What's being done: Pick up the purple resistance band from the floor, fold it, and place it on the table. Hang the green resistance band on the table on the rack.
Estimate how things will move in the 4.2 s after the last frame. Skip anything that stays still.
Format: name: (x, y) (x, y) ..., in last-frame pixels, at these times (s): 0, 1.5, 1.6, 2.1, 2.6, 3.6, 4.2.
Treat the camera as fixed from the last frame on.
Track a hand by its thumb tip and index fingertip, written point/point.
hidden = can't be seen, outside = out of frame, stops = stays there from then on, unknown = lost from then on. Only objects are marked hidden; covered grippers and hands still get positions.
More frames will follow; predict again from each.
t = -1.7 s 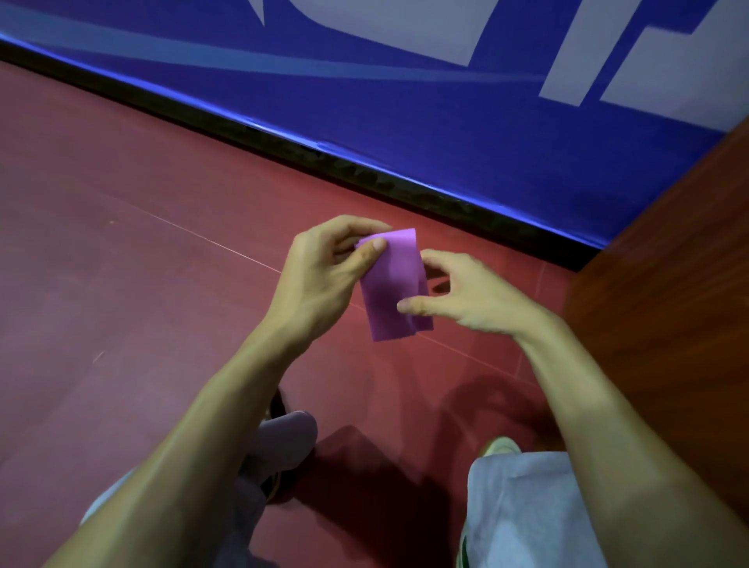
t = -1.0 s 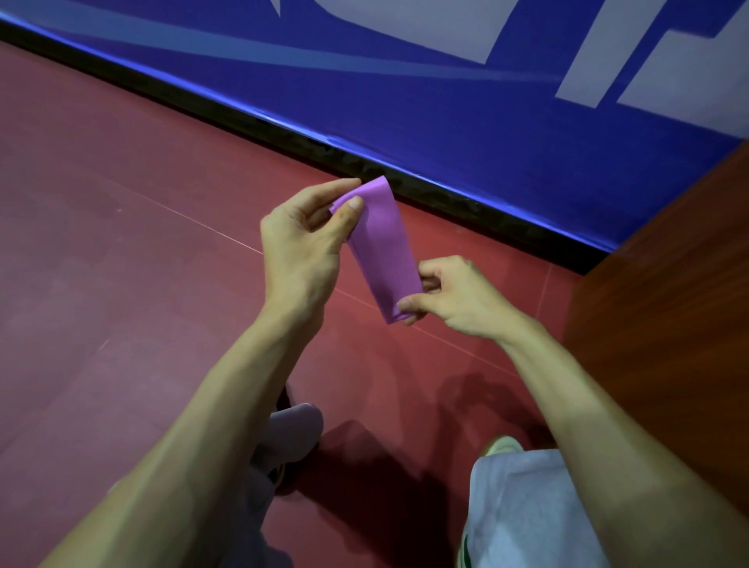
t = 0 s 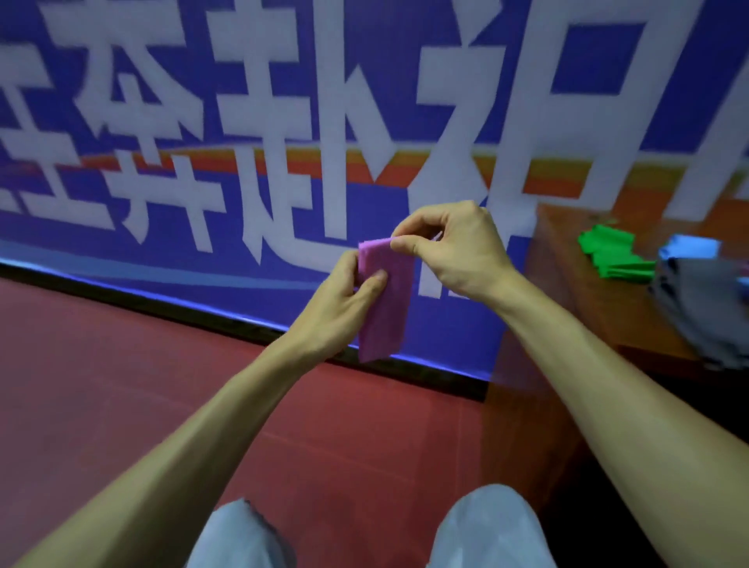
purple resistance band: (387, 300) outside outside outside outside stops
left hand: (383, 269)/(388, 261) outside outside outside outside (681, 137)/(709, 134) (629, 214)/(643, 216)
right hand: (390, 241)/(390, 240) outside outside outside outside outside (744, 218)/(728, 214)

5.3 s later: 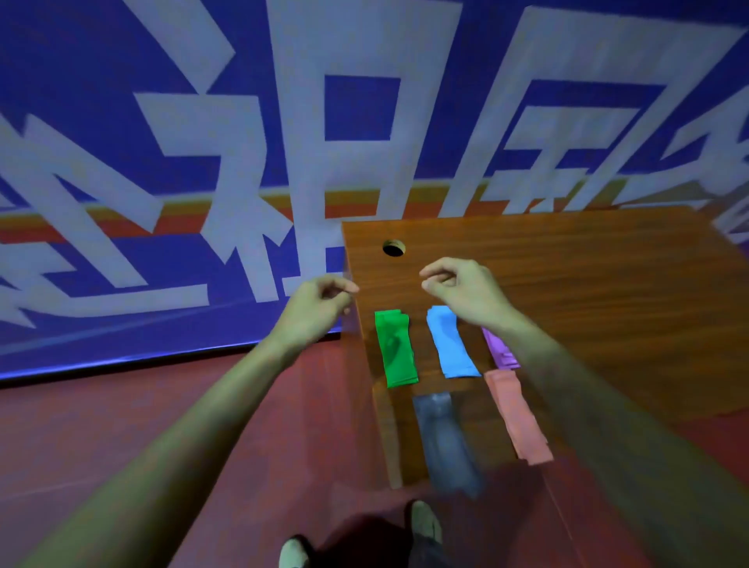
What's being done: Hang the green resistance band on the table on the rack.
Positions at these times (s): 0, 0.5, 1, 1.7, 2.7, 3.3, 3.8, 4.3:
green resistance band: (396, 347) (396, 347) (396, 347) (398, 342) (441, 256) (654, 101) outside outside
left hand: (347, 293)/(358, 290) (395, 319)/(403, 311) (383, 326)/(380, 324) (386, 323)/(387, 318) (444, 226)/(446, 232) (680, 57)/(670, 67) outside outside
right hand: (424, 283)/(418, 278) (444, 306)/(439, 301) (425, 323)/(416, 321) (411, 321)/(404, 317) (468, 260)/(471, 258) (680, 71)/(669, 68) outside outside

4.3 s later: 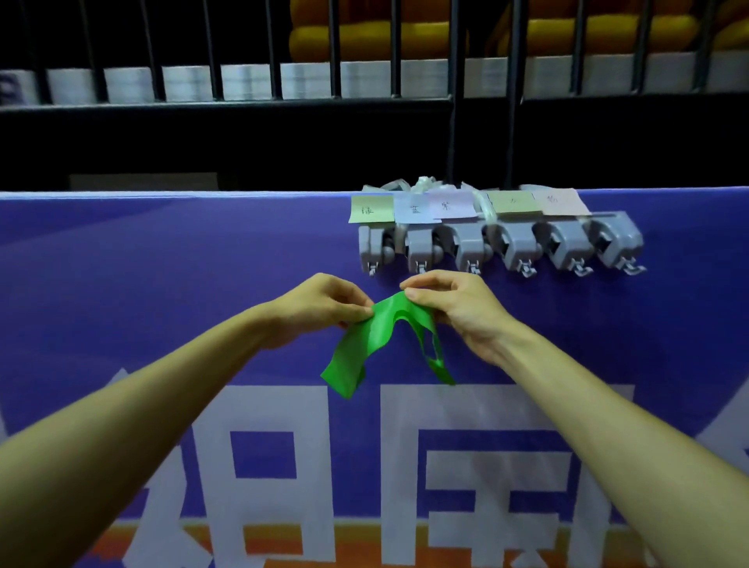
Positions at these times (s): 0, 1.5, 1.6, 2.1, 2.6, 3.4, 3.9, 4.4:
green resistance band: (390, 314) (371, 315) (371, 315) (352, 327) stops
left hand: (370, 312)/(373, 316) (368, 280)/(371, 281) (363, 281)/(369, 281) (311, 304)/(324, 300) (233, 526)/(245, 527) outside outside outside
right hand: (403, 294)/(401, 288) (379, 279)/(375, 278) (380, 278)/(375, 279) (388, 302)/(377, 303) (286, 513)/(289, 518) outside outside outside

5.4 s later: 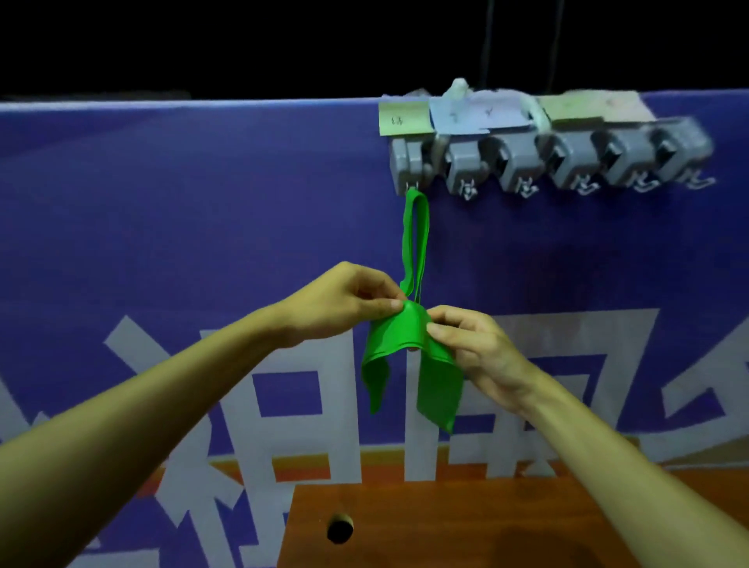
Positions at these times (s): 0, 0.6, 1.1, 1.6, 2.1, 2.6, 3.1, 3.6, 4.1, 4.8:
green resistance band: (407, 334) (426, 232) (424, 208) (421, 223) (418, 241) (415, 258) stops
left hand: (401, 305)/(407, 308) (403, 207)/(406, 213) (396, 184)/(398, 184) (398, 203)/(404, 200) (398, 212)/(405, 211) (378, 214)/(385, 209) (340, 327)/(351, 318) (276, 553)/(285, 548) outside outside
right hand: (425, 329)/(406, 326) (438, 200)/(433, 201) (427, 183)/(427, 184) (423, 190)/(419, 201) (418, 195)/(422, 201) (455, 212)/(429, 214) (432, 332)/(427, 342) (336, 547)/(334, 547) outside outside

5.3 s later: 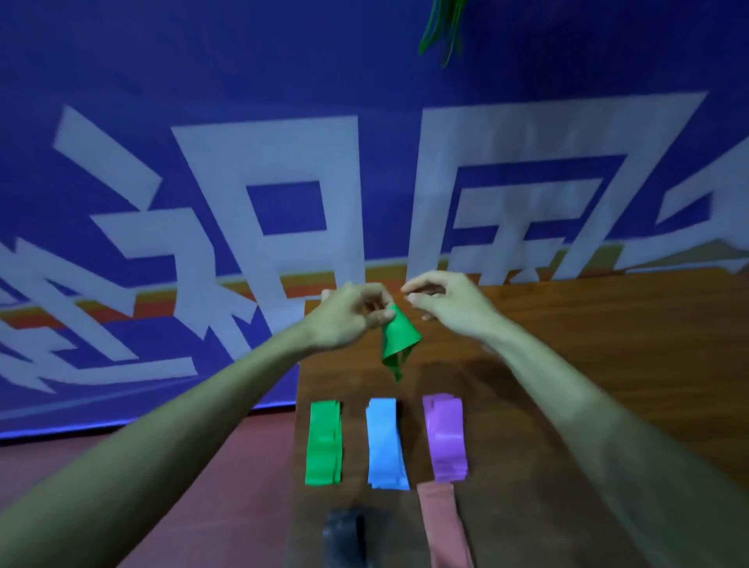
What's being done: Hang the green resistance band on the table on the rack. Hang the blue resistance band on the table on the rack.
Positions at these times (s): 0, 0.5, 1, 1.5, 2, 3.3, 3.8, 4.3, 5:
green resistance band: (398, 337) (476, 152) outside outside outside (452, 6) stops
left hand: (400, 312)/(395, 317) (462, 116)/(465, 120) outside outside outside (379, 79)/(391, 73) (323, 312)/(331, 310) (311, 421)/(313, 424) (322, 403)/(317, 411)
right hand: (409, 295)/(399, 289) (483, 125)/(480, 135) outside outside outside (479, 111)/(470, 106) (373, 320)/(371, 316) (360, 400)/(355, 397) (369, 398)/(365, 397)

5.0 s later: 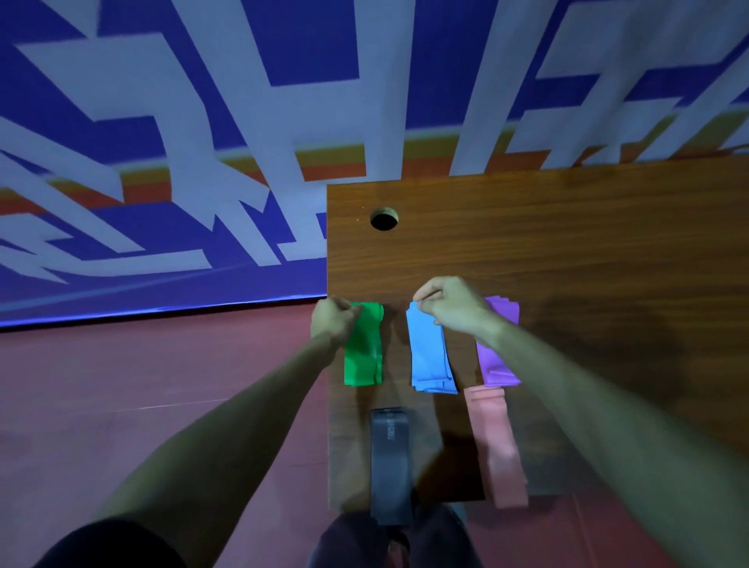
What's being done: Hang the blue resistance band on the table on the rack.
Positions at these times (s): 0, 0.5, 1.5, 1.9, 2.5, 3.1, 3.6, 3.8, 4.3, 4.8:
green resistance band: (364, 343) (364, 238) hidden hidden hidden hidden hidden hidden hidden hidden
left hand: (360, 305)/(354, 313) (366, 212)/(359, 211) unknown
right hand: (420, 302)/(413, 301) (405, 206)/(394, 198) unknown

